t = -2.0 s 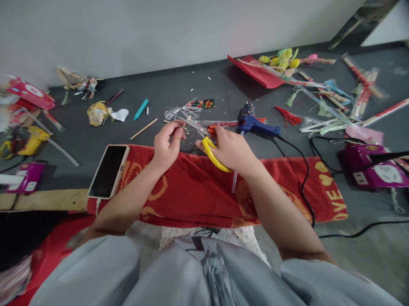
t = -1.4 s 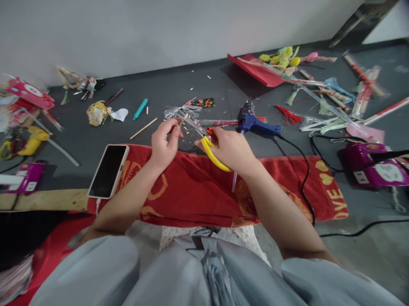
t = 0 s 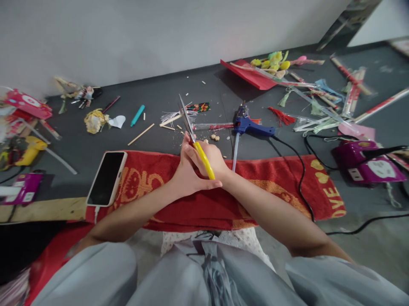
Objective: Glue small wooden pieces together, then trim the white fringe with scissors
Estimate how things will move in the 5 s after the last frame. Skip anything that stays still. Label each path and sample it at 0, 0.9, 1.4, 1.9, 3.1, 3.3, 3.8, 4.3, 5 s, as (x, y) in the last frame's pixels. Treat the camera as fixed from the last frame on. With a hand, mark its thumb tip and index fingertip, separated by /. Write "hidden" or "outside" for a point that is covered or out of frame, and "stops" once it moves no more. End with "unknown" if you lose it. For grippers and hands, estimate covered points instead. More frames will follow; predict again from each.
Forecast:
thin wooden stick: (170, 121) (167, 123) (174, 123) (177, 131) (179, 131) (179, 132) (179, 136) stops
left hand: (220, 186)/(194, 135) (215, 182)/(198, 138) (174, 129)/(175, 129) (176, 134)/(177, 143) (177, 135)/(178, 142) (178, 135)/(177, 144) (180, 138)/(181, 146) (182, 138)/(179, 147) (181, 137)/(178, 148)
right hand: (183, 145)/(187, 155) (181, 148)/(191, 154) (188, 143)/(204, 146) (187, 147)/(205, 144) (189, 147)/(206, 149) (187, 148)/(204, 147) (185, 154)/(202, 145) (186, 152)/(202, 147) (187, 152)/(205, 153)

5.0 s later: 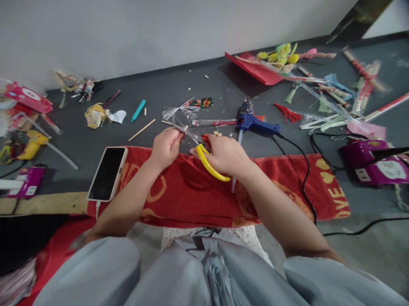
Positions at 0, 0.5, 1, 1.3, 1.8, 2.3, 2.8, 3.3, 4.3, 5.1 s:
left hand: (183, 133)/(180, 145) (183, 132)/(181, 144) (185, 134)/(180, 147) (185, 134)/(180, 147) (185, 132)/(185, 134) (183, 134)/(182, 143) (181, 135)/(184, 140) (182, 136)/(183, 141) (186, 133)/(187, 145) (183, 134)/(180, 147)
right hand: (189, 149)/(207, 150) (188, 149)/(206, 143) (187, 151)/(202, 142) (187, 150)/(204, 144) (188, 146)/(207, 145) (188, 148)/(204, 141) (188, 148)/(205, 143) (189, 148)/(207, 147) (190, 152)/(207, 140) (188, 152)/(204, 142)

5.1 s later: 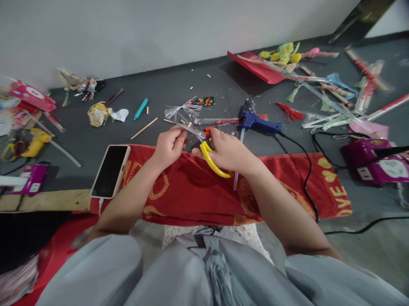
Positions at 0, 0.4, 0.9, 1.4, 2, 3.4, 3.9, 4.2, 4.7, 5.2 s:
yellow-handled scissors: (204, 142) (205, 142) (204, 142) (203, 142) (203, 143) (214, 127) (210, 129) (211, 129) (206, 139) (204, 141)
left hand: (186, 132)/(183, 145) (186, 131)/(183, 146) (185, 132)/(182, 143) (183, 133)/(183, 142) (183, 136)/(179, 146) (187, 131)/(187, 137) (183, 134)/(184, 134) (182, 131)/(182, 138) (180, 129)/(182, 132) (187, 129)/(185, 141)
right hand: (190, 150)/(207, 140) (190, 151)/(206, 140) (191, 146)/(207, 140) (189, 148)/(207, 142) (190, 147)/(205, 141) (201, 125)/(211, 143) (197, 128)/(206, 146) (198, 129)/(209, 147) (195, 144)/(210, 140) (192, 146)/(208, 139)

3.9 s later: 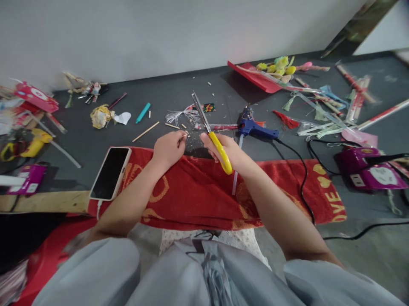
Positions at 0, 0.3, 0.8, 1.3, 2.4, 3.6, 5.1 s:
yellow-handled scissors: (211, 134) (211, 134) (206, 144) (205, 145) (203, 147) stops
thin wooden stick: (183, 137) (182, 134) (180, 128) (185, 131) (184, 130) (186, 133) (186, 135)
left hand: (184, 138)/(185, 138) (183, 135)/(183, 141) (181, 133)/(183, 136) (189, 133)/(186, 145) (186, 132)/(184, 143) (188, 136)/(183, 147) (185, 138)/(186, 146)
right hand: (199, 133)/(207, 150) (199, 134)/(209, 151) (196, 148)/(210, 144) (193, 150)/(208, 143) (193, 148)/(210, 151) (192, 150)/(207, 147) (187, 155)/(203, 147)

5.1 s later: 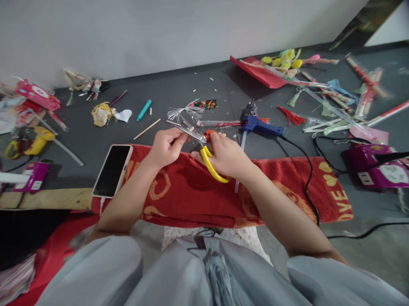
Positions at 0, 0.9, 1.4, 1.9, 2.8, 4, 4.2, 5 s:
yellow-handled scissors: (205, 145) (205, 145) (215, 133) (205, 140) (205, 141) (207, 141) (206, 141) (207, 145)
thin wooden stick: (188, 132) (185, 127) (198, 105) (184, 119) (184, 119) (186, 126) (188, 127) (190, 129)
left hand: (186, 135)/(188, 144) (186, 129)/(185, 139) (207, 155)/(204, 127) (215, 172)/(210, 141) (213, 172)/(214, 142) (185, 129)/(188, 132) (188, 132)/(188, 139) (188, 134)/(188, 140)
right hand: (189, 153)/(205, 144) (191, 148)/(209, 153) (200, 130)/(203, 151) (188, 143)/(201, 153) (188, 143)/(201, 153) (196, 144)/(214, 145) stops

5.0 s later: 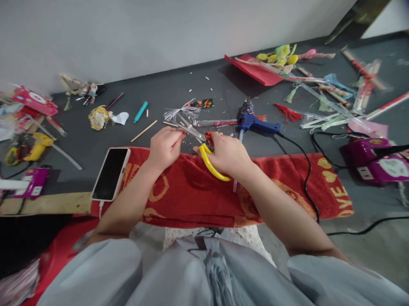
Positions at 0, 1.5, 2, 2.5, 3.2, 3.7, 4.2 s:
thin wooden stick: (185, 130) (185, 119) (185, 119) (185, 118) (182, 126) (183, 132) (184, 131)
left hand: (184, 135)/(185, 141) (216, 174)/(204, 132) (215, 175)/(210, 138) (216, 175)/(207, 136) (183, 131)/(181, 129) (184, 134)/(183, 144) (183, 136)/(186, 140)
right hand: (193, 146)/(209, 146) (190, 142)/(197, 152) (188, 142)/(197, 152) (187, 141)/(198, 152) (196, 143)/(208, 143) stops

